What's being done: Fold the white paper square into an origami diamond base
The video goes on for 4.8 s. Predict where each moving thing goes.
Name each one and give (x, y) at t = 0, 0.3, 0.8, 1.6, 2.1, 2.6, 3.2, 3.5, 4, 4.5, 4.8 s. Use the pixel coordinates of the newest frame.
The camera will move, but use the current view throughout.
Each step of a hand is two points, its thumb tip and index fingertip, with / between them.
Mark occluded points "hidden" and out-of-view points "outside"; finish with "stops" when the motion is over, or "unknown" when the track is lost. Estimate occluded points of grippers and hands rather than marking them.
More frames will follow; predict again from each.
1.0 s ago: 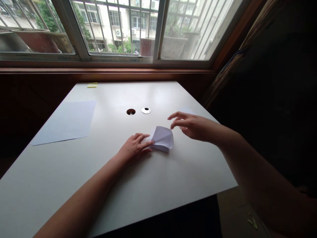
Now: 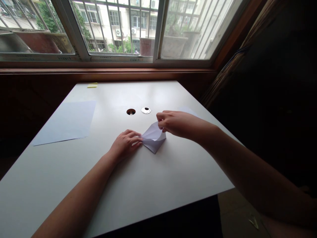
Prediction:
folded white origami paper: (154, 138) (154, 137) (154, 137) (154, 138) (155, 138) (155, 139) (155, 142) (155, 143) (154, 147) (155, 139) (155, 133)
left hand: (141, 143)/(143, 142) (140, 142)/(142, 141) (140, 142)/(140, 142) (142, 142)/(142, 142) (142, 142)/(141, 145) (140, 142)/(141, 144) (144, 143)/(143, 131) (144, 143)/(144, 143) (146, 145)/(145, 146) (148, 146)/(146, 146) (148, 148)/(149, 145)
right hand: (165, 128)/(168, 132) (168, 127)/(171, 131) (168, 128)/(170, 131) (160, 128)/(164, 129) (162, 125)/(166, 125) (165, 126)/(169, 128) (167, 130)/(168, 133) (164, 131)/(164, 132) (155, 148)/(149, 141) (152, 142)/(149, 141) (156, 143)/(148, 142)

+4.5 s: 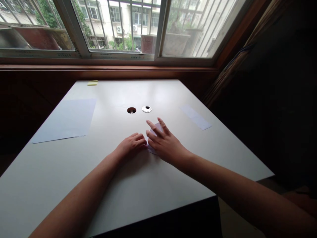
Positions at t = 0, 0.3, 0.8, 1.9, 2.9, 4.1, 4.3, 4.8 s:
folded white origami paper: (154, 139) (155, 133) (153, 134) (155, 131) (149, 138) (151, 137) stops
left hand: (147, 146)/(146, 146) (147, 148)/(148, 145) (146, 147)/(147, 146) (149, 150)/(156, 147) (148, 151)/(148, 144) (148, 142)/(149, 142) (149, 141)/(149, 141) (151, 141)/(153, 132)
right hand: (151, 143)/(148, 141) (155, 143)/(147, 142) (160, 135)/(163, 119) (163, 137)/(162, 136) (158, 143)/(157, 144) (160, 145)/(157, 143) (160, 145)/(158, 133) (160, 145)/(152, 141)

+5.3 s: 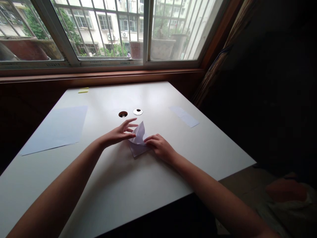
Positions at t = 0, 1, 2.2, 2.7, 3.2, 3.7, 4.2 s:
left hand: (134, 135)/(137, 119) (134, 137)/(133, 136) (132, 146)/(140, 117) (133, 152)/(139, 135) (133, 151)/(138, 127) (132, 151)/(137, 134) (129, 152)/(135, 134)

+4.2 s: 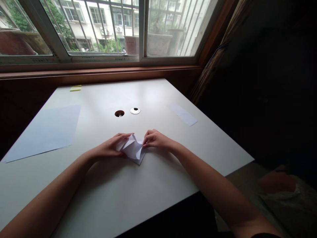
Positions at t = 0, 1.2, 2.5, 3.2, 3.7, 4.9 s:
folded white origami paper: (134, 148) (132, 136) (131, 138) stops
left hand: (125, 155)/(132, 135) (128, 141)/(125, 128) (128, 144)/(125, 124) (128, 144)/(127, 133) (128, 145)/(129, 136) (124, 139)/(130, 136)
right hand: (143, 147)/(143, 146) (138, 145)/(140, 142) (137, 146)/(138, 136) (137, 146)/(134, 145) (136, 147)/(133, 145) (138, 140)/(132, 136)

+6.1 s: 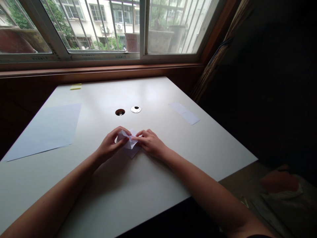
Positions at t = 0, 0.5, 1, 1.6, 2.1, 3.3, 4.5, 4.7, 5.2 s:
left hand: (129, 138)/(130, 135) (123, 133)/(125, 134) (120, 129)/(124, 121) (121, 140)/(121, 138) (124, 132)/(116, 134) (124, 133)/(120, 136) (129, 134)/(128, 125) (131, 137)/(131, 125) (129, 136)/(131, 125)
right hand: (137, 144)/(131, 139) (137, 144)/(131, 139) (137, 144)/(132, 139) (138, 144)/(132, 139) (138, 144)/(132, 139) (137, 145)/(132, 140) (136, 144)/(133, 139) (135, 139)/(132, 134) (130, 130)/(133, 123)

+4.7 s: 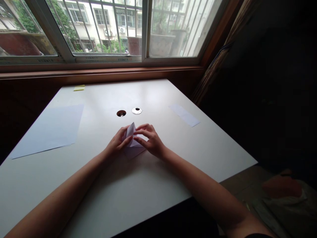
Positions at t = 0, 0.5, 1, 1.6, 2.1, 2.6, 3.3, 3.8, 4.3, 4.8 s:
folded white origami paper: (132, 141) (133, 142) (131, 145) (130, 146) (131, 146) (130, 147) (130, 146) (128, 145) (126, 144) (124, 141)
left hand: (132, 137)/(132, 126) (130, 137)/(132, 126) (129, 137)/(134, 128) (129, 138)/(133, 126) (129, 139)/(132, 126) (128, 139)/(132, 126) (126, 137)/(130, 127) (126, 137)/(128, 125) (126, 137)/(124, 127) (120, 132)/(115, 128)
right hand: (135, 139)/(134, 134) (131, 131)/(134, 124) (132, 137)/(131, 127) (135, 132)/(136, 130) (134, 130)/(135, 128) (133, 131)/(136, 127) (134, 131)/(134, 131) (132, 133)/(132, 133) (133, 133)/(135, 129) (131, 143)/(134, 141)

